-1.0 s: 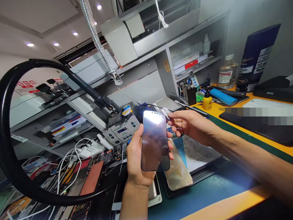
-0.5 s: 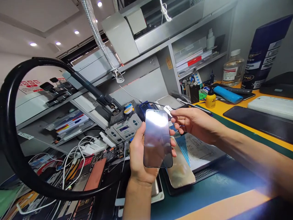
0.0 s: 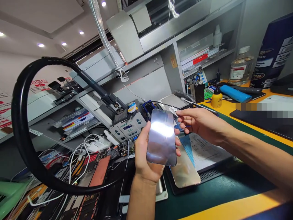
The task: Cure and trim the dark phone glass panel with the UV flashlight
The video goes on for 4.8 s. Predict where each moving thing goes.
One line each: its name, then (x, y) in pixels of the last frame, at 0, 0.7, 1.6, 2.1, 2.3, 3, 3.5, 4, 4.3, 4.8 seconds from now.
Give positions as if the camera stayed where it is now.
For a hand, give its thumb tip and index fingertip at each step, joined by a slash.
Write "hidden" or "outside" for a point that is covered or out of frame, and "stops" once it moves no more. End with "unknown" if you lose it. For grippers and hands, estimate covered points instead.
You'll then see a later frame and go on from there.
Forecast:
dark phone glass panel: (162, 137) (148, 135) (143, 136) (143, 136) (143, 135) (139, 137) stops
razor blade: (174, 112) (169, 119) (160, 145) (160, 144) (160, 143) (160, 165) stops
left hand: (151, 122)/(172, 123) (134, 124)/(151, 119) (127, 126)/(150, 122) (127, 126)/(150, 122) (127, 126)/(147, 121) (121, 128)/(146, 121) stops
right hand: (175, 114)/(177, 118) (172, 120)/(177, 128) (163, 148)/(172, 153) (163, 148)/(172, 153) (163, 147)/(170, 151) (174, 159)/(163, 160) (176, 162)/(163, 160) (175, 161)/(164, 160) (174, 161)/(163, 162) (172, 159)/(163, 159)

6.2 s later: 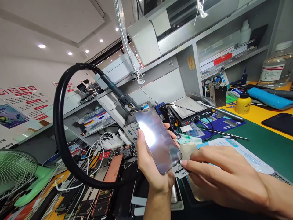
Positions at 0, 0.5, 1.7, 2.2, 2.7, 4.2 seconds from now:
dark phone glass panel: (158, 141) (158, 139) (160, 135) (157, 136) (155, 134) (165, 135)
left hand: (140, 129)/(166, 125) (140, 129)/(169, 126) (147, 126)/(163, 120) (142, 128)/(162, 123) (140, 128)/(159, 121) (150, 128)/(166, 120)
right hand: (192, 167)/(183, 166) (194, 167)/(186, 167) (216, 116)/(221, 119) (190, 132)/(195, 140) (174, 152)/(179, 156) (186, 143)/(172, 128)

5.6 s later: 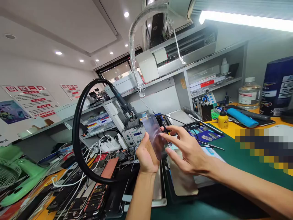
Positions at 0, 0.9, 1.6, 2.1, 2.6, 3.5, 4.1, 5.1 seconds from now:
dark phone glass panel: (156, 137) (151, 135) (150, 137) (151, 138) (152, 138) (157, 142) (159, 143) (159, 144)
left hand: (147, 131)/(156, 127) (141, 131)/(151, 124) (141, 131)/(151, 125) (143, 132)/(154, 128) (143, 132)/(154, 126) (147, 135)/(161, 131) (149, 136)/(163, 133) (150, 136)/(163, 132)
right hand: (169, 151)/(161, 136) (169, 147)/(164, 144) (169, 150)/(163, 147) (170, 151)/(163, 147) (171, 148)/(164, 145) (184, 157)/(178, 155) (184, 160)/(178, 159) (184, 161)/(178, 160)

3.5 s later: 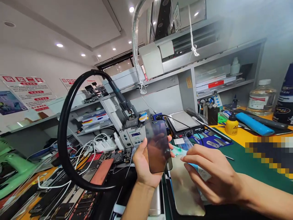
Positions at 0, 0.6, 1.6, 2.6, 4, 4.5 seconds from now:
dark phone glass panel: (158, 147) (160, 148) (161, 149) (157, 147) (165, 152) (169, 151)
left hand: (147, 137)/(163, 134) (148, 139)/(166, 137) (150, 138)/(166, 135) (150, 137)/(162, 136) (153, 140)/(167, 136) (158, 147)/(171, 137)
right hand: (190, 167)/(183, 165) (190, 172)/(184, 171) (190, 172)/(184, 172) (185, 148)/(184, 149) (178, 168)/(182, 173) (181, 166)/(188, 170)

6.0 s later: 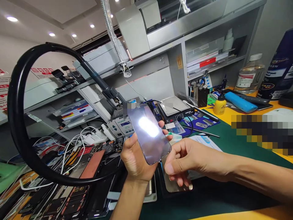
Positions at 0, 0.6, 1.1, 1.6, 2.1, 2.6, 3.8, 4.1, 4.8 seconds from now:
dark phone glass panel: (149, 134) (149, 133) (147, 132) (160, 134) (153, 126) (150, 135) (130, 127) (143, 124) (151, 126)
left hand: (139, 132)/(150, 118) (139, 134)/(151, 119) (137, 131)/(149, 118) (160, 128)/(154, 123) (141, 134)/(150, 122) (135, 138)/(150, 122) (122, 124)/(133, 118) (143, 127)/(143, 119) (146, 129)/(144, 118)
right hand: (166, 172)/(171, 178) (163, 155)/(172, 164) (165, 143)/(171, 162) (169, 145)/(165, 139) (167, 132)/(163, 142) (165, 138)/(162, 151) (172, 125)/(171, 123) (166, 138)/(164, 122) (166, 144)/(161, 123)

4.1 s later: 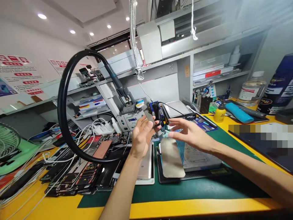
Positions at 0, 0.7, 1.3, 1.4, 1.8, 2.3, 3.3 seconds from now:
dark phone glass panel: (151, 120) (157, 122) (163, 123) (163, 122) (164, 118) (163, 124) (162, 125)
left hand: (151, 122)/(151, 116) (153, 124)/(152, 115) (144, 119)/(146, 124) (145, 120)/(146, 125) (145, 120)/(146, 127) (137, 119)/(145, 121) (142, 120)/(143, 121)
right hand: (168, 133)/(167, 121) (167, 138)/(165, 122) (172, 135)/(170, 116) (172, 134)/(171, 114) (175, 129)/(176, 108) (173, 135)/(173, 118) (174, 134)/(173, 116)

